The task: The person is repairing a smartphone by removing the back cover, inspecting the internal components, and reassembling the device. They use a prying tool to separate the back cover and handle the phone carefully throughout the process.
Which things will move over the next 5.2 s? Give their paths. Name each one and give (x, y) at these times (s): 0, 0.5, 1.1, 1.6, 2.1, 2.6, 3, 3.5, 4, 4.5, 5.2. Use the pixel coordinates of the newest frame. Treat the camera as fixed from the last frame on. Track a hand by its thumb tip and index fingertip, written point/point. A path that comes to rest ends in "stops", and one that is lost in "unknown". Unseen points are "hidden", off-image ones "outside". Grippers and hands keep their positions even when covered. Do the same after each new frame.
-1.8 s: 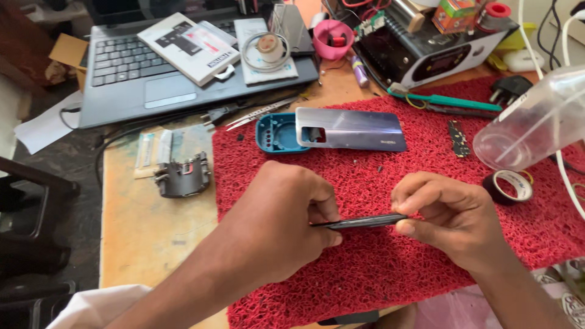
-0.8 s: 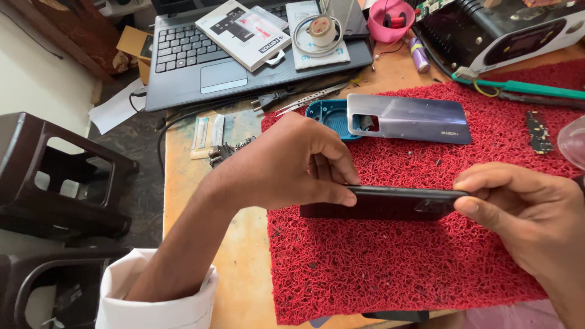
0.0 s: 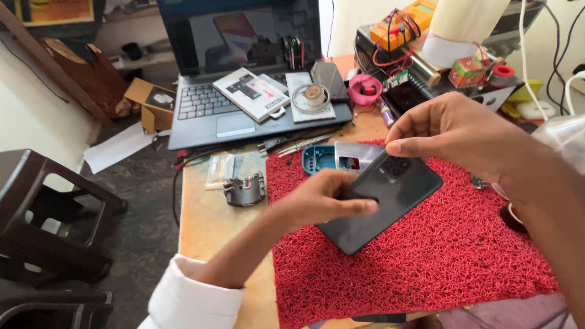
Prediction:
black smartphone body: (380, 197) (285, 130) (306, 115) (108, 33) (125, 8) (347, 175) (372, 207) (367, 209) (368, 209) (380, 210) (376, 211)
black phone back cover: (381, 199) (285, 130) (204, 86) (108, 33) (125, 8) (347, 175) (372, 207) (367, 209) (368, 209) (380, 210) (376, 210)
left hand: (369, 207)/(374, 199) (280, 124)/(289, 124) (284, 126)/(287, 106) (124, 35)/(132, 35) (141, 10)/(157, 22) (351, 165)/(355, 171) (373, 198)/(381, 204) (369, 195)/(376, 202) (371, 197)/(377, 204) (358, 184)/(377, 206) (355, 185)/(378, 204)
right hand: (392, 152)/(388, 149) (371, 206)/(370, 207) (343, 257)/(347, 251) (346, 258)/(350, 252) (352, 256)/(355, 251) (390, 223)/(395, 188) (389, 228)/(406, 188) (385, 230)/(400, 188) (388, 230)/(400, 190) (407, 218)/(394, 198) (401, 222)/(394, 195)

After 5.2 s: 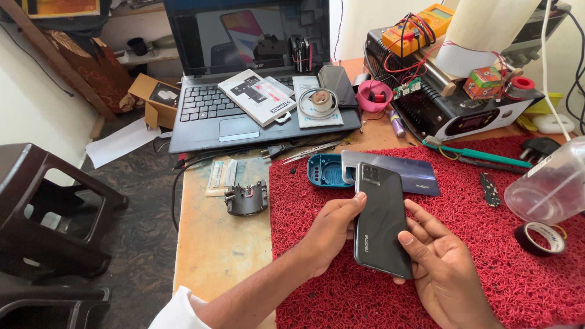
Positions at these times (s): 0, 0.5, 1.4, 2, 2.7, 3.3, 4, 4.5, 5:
black smartphone body: (381, 222) (379, 221) (378, 218) (379, 218) (382, 220) (386, 211) (380, 222) (376, 227) (374, 226)
black phone back cover: (381, 221) (379, 221) (378, 218) (379, 218) (382, 220) (386, 211) (377, 222) (371, 225) (368, 222)
left hand: (361, 195)/(383, 215) (361, 196)/(382, 216) (359, 195)/(382, 210) (358, 195)/(382, 211) (361, 197)/(384, 212) (361, 195)/(381, 207) (369, 203)/(365, 167) (383, 215)/(370, 161) (384, 219)/(366, 155)
right hand: (407, 235)/(400, 206) (404, 238)/(402, 204) (400, 242)/(404, 200) (398, 244)/(408, 199) (400, 248)/(415, 201) (411, 237)/(421, 200) (383, 262)/(404, 207) (371, 279)/(391, 214) (369, 281)/(392, 217)

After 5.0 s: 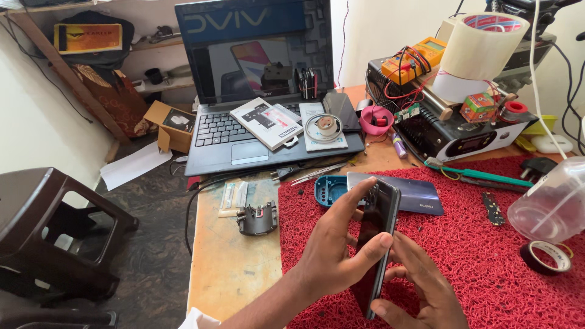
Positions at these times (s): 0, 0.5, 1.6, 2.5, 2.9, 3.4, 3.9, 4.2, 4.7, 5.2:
black smartphone body: (378, 247) (377, 247) (368, 241) (368, 243) (366, 244) (362, 248) stops
black phone back cover: (373, 243) (372, 244) (364, 243) (364, 243) (362, 242) (358, 248) stops
left hand: (388, 240)/(368, 178) (388, 242)/(370, 173) (378, 220)/(359, 169) (374, 263)/(363, 169) (376, 256)/(364, 174) (361, 234)/(358, 187) (352, 219)/(353, 186) (349, 212)/(352, 184) (354, 213)/(349, 182) (359, 217)/(355, 185)
right hand: (376, 303)/(396, 237) (375, 303)/(393, 238) (369, 307)/(383, 245) (374, 308)/(382, 244) (373, 308)/(381, 247) (374, 311)/(378, 256) stops

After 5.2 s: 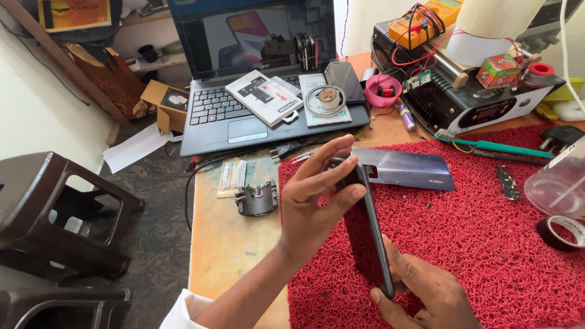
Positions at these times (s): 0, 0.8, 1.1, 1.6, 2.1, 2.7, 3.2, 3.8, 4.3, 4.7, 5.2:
black smartphone body: (367, 228) (365, 229) (364, 230) (359, 232) (364, 231) (364, 234) (357, 220) (396, 214) (394, 233) stops
black phone back cover: (362, 228) (364, 229) (361, 229) (353, 231) (357, 230) (356, 231) (340, 229) (399, 223) (405, 234) (402, 226) (399, 224)
left hand: (362, 195)/(356, 161) (358, 193)/(361, 161) (350, 194)/(355, 166) (340, 196)/(347, 168) (339, 181)/(356, 159) (342, 182)/(354, 164) (342, 190)/(350, 179) (347, 176)/(346, 172) (349, 204)/(346, 198) (353, 205)/(358, 200) (367, 244)/(370, 212)
right hand: (374, 292)/(383, 235) (380, 290)/(384, 236) (378, 292)/(381, 237) (374, 297)/(379, 239) (376, 295)/(382, 237) (375, 294)/(383, 239) (382, 230)/(379, 190) (451, 221)/(438, 197) (443, 234)/(438, 213) (432, 251)/(431, 225) (424, 255)/(433, 227)

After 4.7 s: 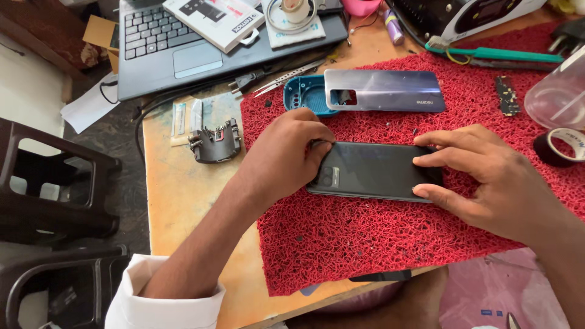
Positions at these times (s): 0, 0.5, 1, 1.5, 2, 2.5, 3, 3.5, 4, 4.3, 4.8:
black smartphone body: (375, 173) (376, 172) (378, 172) (378, 173) (380, 173) (373, 172) (373, 178) (374, 184) (369, 181) (362, 168) (361, 153)
black phone back cover: (375, 171) (377, 170) (380, 170) (381, 171) (382, 172) (380, 134) (382, 173) (402, 245) (384, 233) stops
metal tweezers: (288, 78) (288, 78) (288, 78) (288, 78) (288, 78) (288, 78) (288, 78) (288, 78) (288, 78) (288, 78) (277, 93)
left hand: (327, 147)/(333, 141) (344, 192)/(348, 154) (347, 196)/(358, 153) (347, 198)/(358, 155) (346, 207)/(358, 153) (345, 134)/(343, 127) (342, 141)/(343, 155) (364, 218)/(351, 211) (359, 220)/(350, 211) (357, 201)/(343, 196) (339, 186)/(349, 184)
right hand: (422, 193)/(421, 162) (413, 198)/(424, 164) (405, 200)/(411, 166) (389, 204)/(399, 171) (419, 201)/(400, 160) (462, 125)/(451, 105) (462, 133)/(454, 121) (433, 162)/(432, 142) (412, 206)/(404, 160) (383, 149)/(381, 112) (285, 88)/(279, 87)

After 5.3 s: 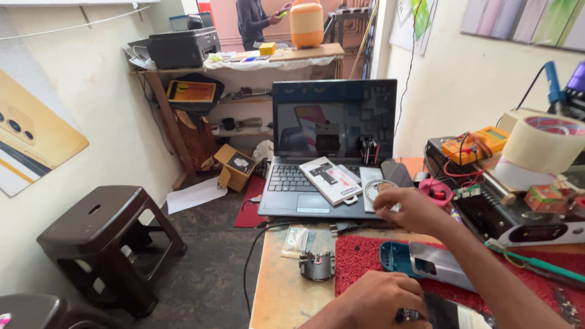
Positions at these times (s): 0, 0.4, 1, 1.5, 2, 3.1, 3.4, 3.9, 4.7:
metal tweezers: (400, 266) (440, 298) outside outside outside stops
left hand: outside/(414, 320) outside/(423, 312) outside/(426, 299) stops
right hand: (378, 215)/(376, 209) (482, 281)/(471, 265) outside outside outside outside outside outside outside

